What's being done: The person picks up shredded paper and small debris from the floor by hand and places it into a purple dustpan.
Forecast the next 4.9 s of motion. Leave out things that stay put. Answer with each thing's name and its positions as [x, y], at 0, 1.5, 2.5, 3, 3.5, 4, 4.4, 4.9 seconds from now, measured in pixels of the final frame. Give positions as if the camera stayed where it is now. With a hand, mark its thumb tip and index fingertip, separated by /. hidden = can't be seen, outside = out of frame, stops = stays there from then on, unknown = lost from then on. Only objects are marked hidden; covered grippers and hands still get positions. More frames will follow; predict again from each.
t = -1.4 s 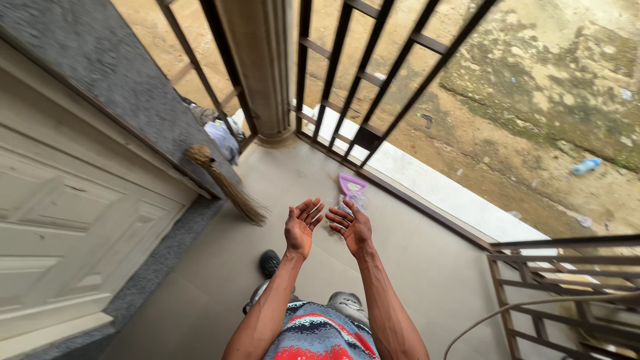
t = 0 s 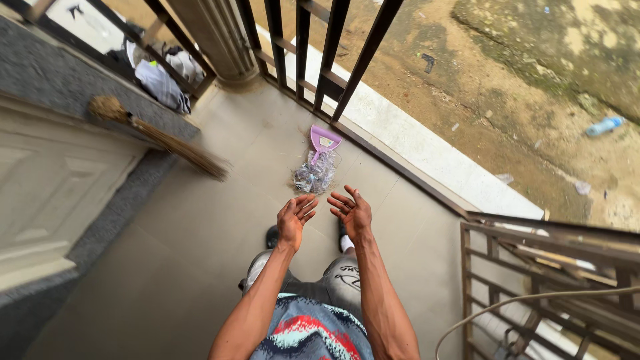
purple dustpan: [324, 142] [324, 142] [324, 142] [324, 142] [301, 134] [275, 143] [258, 161] [256, 169]
left hand: [291, 199]/[305, 196] [297, 192]/[301, 191] [286, 164]/[290, 165] [288, 158]/[289, 158] [292, 157]/[297, 156] [279, 167]/[280, 166] [266, 180]/[267, 179] [250, 196]/[247, 193]
right hand: [358, 191]/[346, 187] [310, 178]/[307, 181] [302, 154]/[302, 154] [302, 153]/[302, 151] [301, 156]/[300, 153] [283, 174]/[280, 170] [278, 187]/[273, 180] [288, 180]/[285, 176]

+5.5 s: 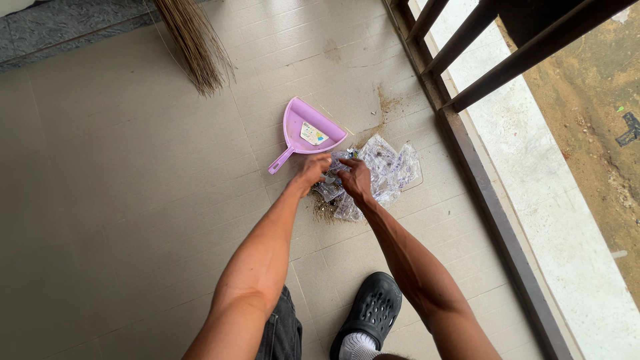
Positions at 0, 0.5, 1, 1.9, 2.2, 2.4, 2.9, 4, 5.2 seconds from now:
clear plastic wrapper with purple print: [337, 163] [339, 166] [353, 164] [354, 163] [351, 162] [352, 162] [335, 159] [297, 129] [297, 129]
left hand: [328, 160]/[331, 156] [330, 157]/[328, 152] [340, 167]/[343, 151] [349, 160]/[342, 157] [346, 165]/[344, 160] [346, 166]/[346, 158] [316, 155]/[319, 150] [291, 152]/[295, 149] [379, 167]/[384, 165]
right hand: [339, 174]/[340, 160] [355, 173]/[350, 165] [359, 169]/[364, 166] [359, 163]/[361, 168] [356, 164]/[355, 168] [355, 164]/[356, 168] [352, 165]/[354, 156] [317, 151]/[319, 151] [396, 181]/[400, 173]

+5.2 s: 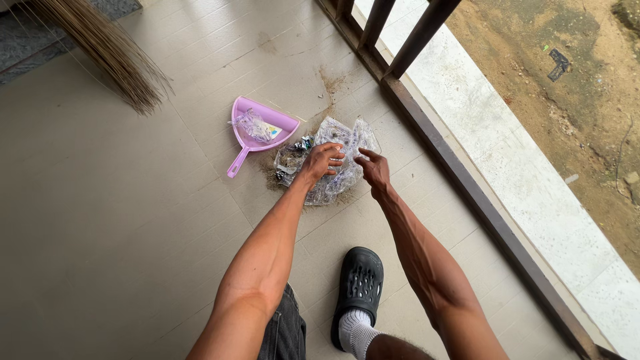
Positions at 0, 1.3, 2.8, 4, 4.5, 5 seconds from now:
clear plastic wrapper with purple print: [362, 140] [261, 124] [256, 125] stops
clear plastic wrapper with purple print: [345, 176] [345, 176] [345, 176] [326, 154] [327, 149] [323, 147]
left hand: [336, 148]/[341, 145] [265, 141]/[272, 141] [321, 149]/[326, 149] [319, 156]/[318, 138] [323, 155]/[319, 141] [317, 147]/[313, 148]
right hand: [356, 159]/[359, 150] [284, 143]/[284, 133] [358, 171]/[354, 160] [334, 155]/[338, 147] [337, 149]/[341, 153] [333, 151]/[335, 138]

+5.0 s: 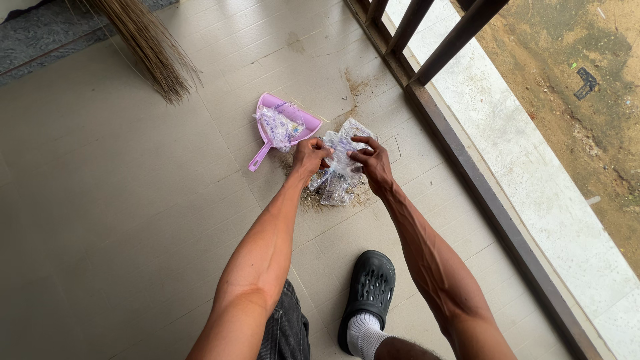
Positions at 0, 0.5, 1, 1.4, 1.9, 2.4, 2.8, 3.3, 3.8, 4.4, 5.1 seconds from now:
clear plastic wrapper with purple print: [341, 151] [313, 132] [269, 121] [268, 122] [278, 123] stops
clear plastic wrapper with purple print: [358, 133] [358, 133] [358, 133] [358, 133] [358, 133] [358, 133] [358, 133] [352, 141] [342, 151] stops
left hand: [334, 151]/[330, 151] [295, 138]/[299, 139] [262, 128]/[264, 125] [257, 124]/[263, 124] [304, 137]/[307, 143] [341, 139]/[344, 144] [340, 155]/[343, 144] [333, 149]/[329, 142] [336, 152]/[333, 134] [329, 153]/[331, 133] [325, 154]/[324, 139]
right hand: [350, 156]/[352, 143] [325, 143]/[323, 130] [293, 140]/[288, 122] [291, 148]/[279, 132] [313, 150]/[315, 143] [348, 175]/[353, 171] [362, 166]/[363, 154] [366, 159]/[363, 152] [369, 166]/[367, 162] [349, 171]/[350, 145] [354, 161]/[357, 150]

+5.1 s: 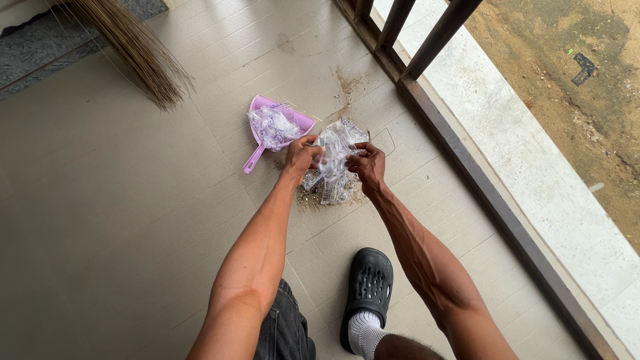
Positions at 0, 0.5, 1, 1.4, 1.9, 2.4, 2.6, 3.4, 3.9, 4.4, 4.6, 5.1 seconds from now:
clear plastic wrapper with purple print: [336, 150] [324, 147] [290, 135] [265, 126] [251, 123] [253, 123] [254, 123] [269, 122] stops
clear plastic wrapper with purple print: [337, 190] [337, 190] [337, 190] [337, 190] [337, 190] [337, 190] [337, 190] [337, 190] [334, 184] [338, 165] [340, 163] [332, 154]
left hand: [320, 152]/[319, 138] [310, 149]/[310, 148] [277, 134]/[277, 139] [244, 136]/[247, 128] [239, 135]/[242, 125] [244, 130]/[249, 126] [236, 128]/[245, 125] [320, 150]/[322, 145] [321, 146]/[317, 138] [325, 147]/[324, 141] [330, 150]/[327, 143] [332, 163]/[327, 154]
right hand: [349, 159]/[353, 147] [341, 157]/[347, 134] [307, 144]/[309, 146] [282, 125]/[281, 120] [267, 142]/[261, 122] [260, 148]/[262, 131] [260, 144]/[266, 127] [344, 154]/[347, 161] [335, 171]/[337, 166] [351, 161]/[351, 162] [357, 161]/[355, 158] [336, 159]/[335, 155]

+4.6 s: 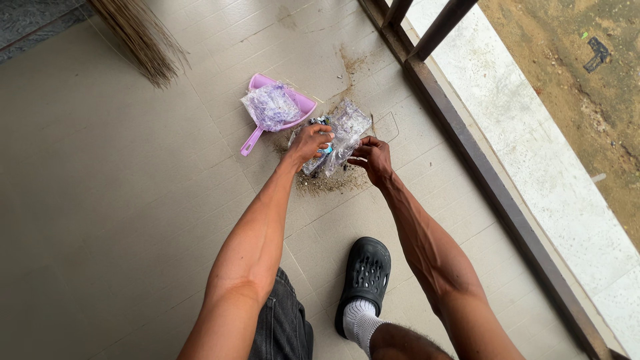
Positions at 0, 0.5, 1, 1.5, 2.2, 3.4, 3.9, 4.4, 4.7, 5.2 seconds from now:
clear plastic wrapper with purple print: [342, 150] [335, 141] [329, 137] [326, 138] [297, 132] [263, 107] [272, 101] stops
left hand: [333, 136]/[330, 129] [335, 150]/[330, 141] [317, 141]/[324, 133] [315, 134]/[316, 137] [275, 134]/[277, 132] [244, 109]/[247, 109] [255, 111]/[263, 113] [316, 111]/[316, 112] [331, 127]/[331, 127] [324, 122]/[327, 122]
right hand: [360, 149]/[358, 145] [339, 146]/[338, 142] [344, 138]/[344, 139] [342, 143]/[342, 139] [315, 131]/[313, 123] [268, 133]/[262, 113] [286, 115]/[286, 110] [338, 163]/[337, 152] [364, 157]/[363, 146] [347, 144]/[349, 133]

